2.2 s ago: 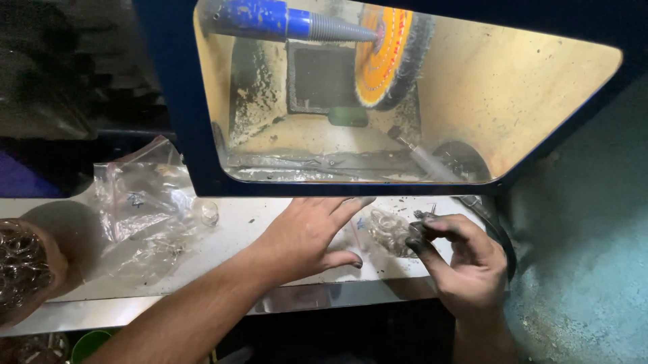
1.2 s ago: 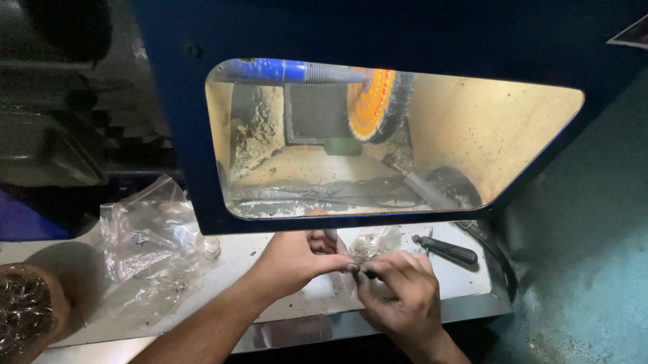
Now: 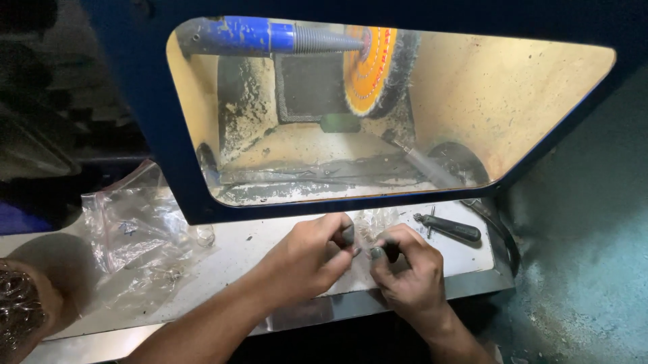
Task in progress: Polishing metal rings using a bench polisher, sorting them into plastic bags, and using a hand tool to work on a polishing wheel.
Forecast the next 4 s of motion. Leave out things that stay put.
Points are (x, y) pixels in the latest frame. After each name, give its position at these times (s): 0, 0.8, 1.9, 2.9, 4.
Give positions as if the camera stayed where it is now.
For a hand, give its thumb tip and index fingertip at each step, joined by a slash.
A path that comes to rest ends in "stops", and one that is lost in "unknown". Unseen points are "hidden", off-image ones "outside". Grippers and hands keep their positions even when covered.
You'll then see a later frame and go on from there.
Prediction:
small clear plastic zip bag: (371, 233) (366, 233) (390, 239) (435, 237) (384, 271)
bunch of metal rings: (371, 227) (358, 237) (348, 233) (351, 225) (361, 223)
left hand: (345, 254)/(344, 248) (336, 248)/(337, 235) (358, 273)/(358, 204) (331, 236)/(346, 186) (354, 275)/(373, 245)
right hand: (375, 247)/(381, 249) (368, 255)/(370, 245) (420, 236)/(441, 235) (482, 227)/(501, 224) (415, 285)/(418, 262)

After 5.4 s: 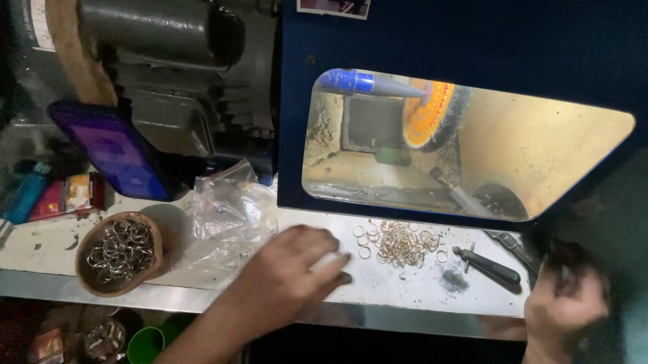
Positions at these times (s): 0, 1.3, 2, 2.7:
left hand: (349, 281)/(346, 259) (275, 252)/(270, 233) (330, 306)/(336, 266) (371, 299)/(372, 286)
right hand: (553, 256)/(567, 258) (221, 168)/(211, 152) (381, 282)/(376, 287) (418, 317)/(411, 297)

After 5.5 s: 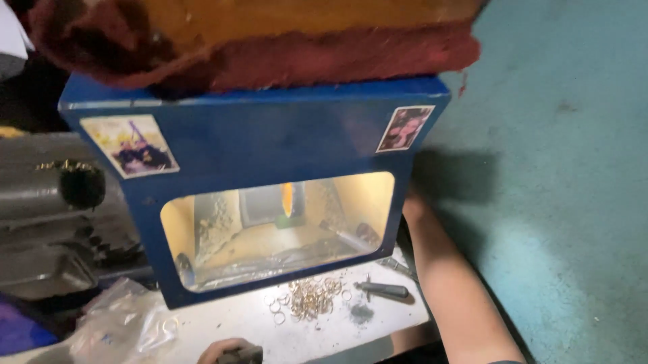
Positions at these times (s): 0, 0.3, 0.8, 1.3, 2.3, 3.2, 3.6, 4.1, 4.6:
dark grey polishing wheel: hidden (443, 175) (298, 363) outside (273, 324) (281, 320) stops
single metal ring: hidden hidden hidden hidden hidden hidden (305, 321) (300, 334) (300, 335)
left hand: (249, 348)/(258, 349) (245, 363)/(245, 333) outside/(251, 319) outside/(192, 343) outside/(269, 349) outside/(274, 315) outside/(270, 312) outside/(276, 317) outside/(279, 316)
right hand: (396, 161)/(398, 149) (448, 192)/(465, 176) (314, 358)/(305, 329) (298, 297)/(288, 290) (415, 170)/(408, 183) (363, 290)/(363, 285) (312, 320)/(304, 317) (304, 328)/(302, 319) (305, 337)/(312, 318)

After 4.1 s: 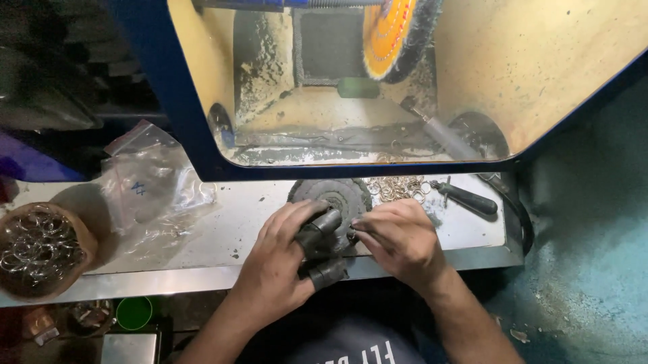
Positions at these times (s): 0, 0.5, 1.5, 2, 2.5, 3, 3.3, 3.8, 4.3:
dark grey polishing wheel: (330, 209) (325, 208) (314, 196) stops
single metal ring: (351, 236) (353, 239) (357, 264) (355, 269) (350, 270) (346, 261) (344, 256) (354, 252) (348, 255)
left hand: (342, 272)/(326, 213) (353, 284)/(331, 214) (353, 290)/(336, 233) (348, 293)/(338, 248) (347, 287)/(338, 252) (323, 251)/(327, 239) (333, 259)/(326, 228) (337, 274)/(321, 239) (330, 276)/(329, 245)
right hand: (356, 229)/(358, 221) (357, 240)/(372, 225) (366, 266)/(384, 258) (365, 273)/(391, 252) (361, 265)/(381, 240) (348, 250)/(356, 241) (350, 257)/(352, 244) (362, 248)/(362, 244) (360, 250)/(356, 245)

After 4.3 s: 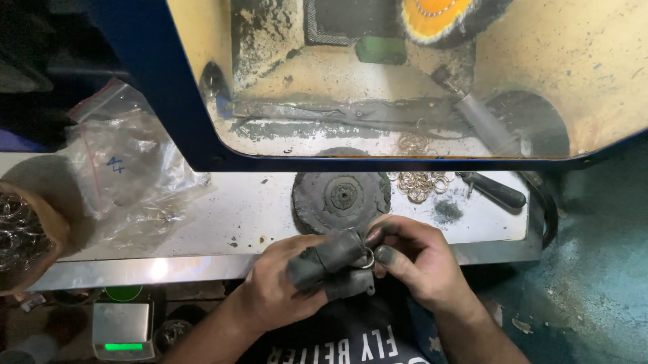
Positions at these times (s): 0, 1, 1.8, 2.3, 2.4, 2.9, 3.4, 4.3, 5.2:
dark grey polishing wheel: (342, 194) (342, 194) (342, 194) (342, 194) (342, 194) (342, 194) (328, 202) (330, 205) (328, 221)
single metal ring: (364, 259) (380, 262) (377, 253) (370, 246) (369, 245) (351, 233) (342, 237) (354, 237) hidden
left hand: (345, 284)/(344, 248) (348, 279)/(330, 221) (335, 271)/(325, 231) (318, 303)/(318, 273) (291, 279)/(277, 234) (323, 302)/(319, 259) (347, 260)/(325, 224) (351, 245)/(315, 238) (353, 249)/(318, 238)
right hand: (378, 253)/(371, 244) (392, 265)/(393, 254) (387, 257)/(389, 248) (392, 230)/(389, 222) (386, 245)/(379, 239) (363, 226)/(356, 220) (355, 230)/(355, 225) (354, 231)/(378, 226) (380, 64)/(377, 40)

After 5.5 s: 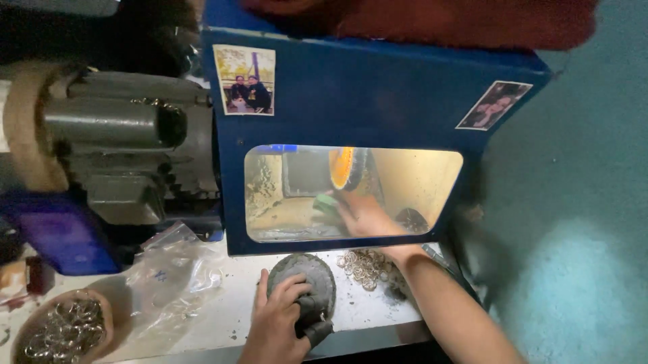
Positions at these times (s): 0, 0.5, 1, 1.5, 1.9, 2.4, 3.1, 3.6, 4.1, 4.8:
bunch of metal rings: (364, 267) (364, 267) (355, 264) (363, 276) (369, 276) (377, 279) stops
dark grey polishing wheel: (302, 285) (305, 290) (311, 286) (314, 283) (318, 284) (316, 285) (320, 280) (317, 279) (319, 276) (315, 272)
green polishing compound bar: (327, 205) (325, 227) (325, 227) (325, 227) (325, 227) (330, 232) (336, 236) (341, 239) stops
grey rotary handpiece: (395, 226) (395, 226) (395, 226) (395, 226) (395, 226) (395, 226) (398, 227) (437, 271) (440, 288) (447, 269)
black-handled chuck key: (421, 275) (421, 275) (421, 275) (421, 275) (421, 275) (421, 275) (421, 275) (421, 275) (418, 290) (433, 266)
left hand: (330, 326)/(303, 325) (321, 327)/(302, 328) (321, 329)/(308, 314) (322, 327)/(308, 311) (323, 327)/(309, 312) (329, 326)/(315, 305) (324, 327)/(312, 314) (324, 328)/(313, 304) (325, 329)/(314, 303) (330, 327)/(313, 319)
right hand: (329, 201)/(320, 198) (337, 224)/(330, 211) (343, 275)/(347, 249) (357, 276)/(355, 271) (356, 281)/(357, 267) (342, 255)/(338, 240) (404, 236)/(399, 221) (424, 293)/(435, 254) (433, 301)/(432, 288) (433, 282)/(456, 267)

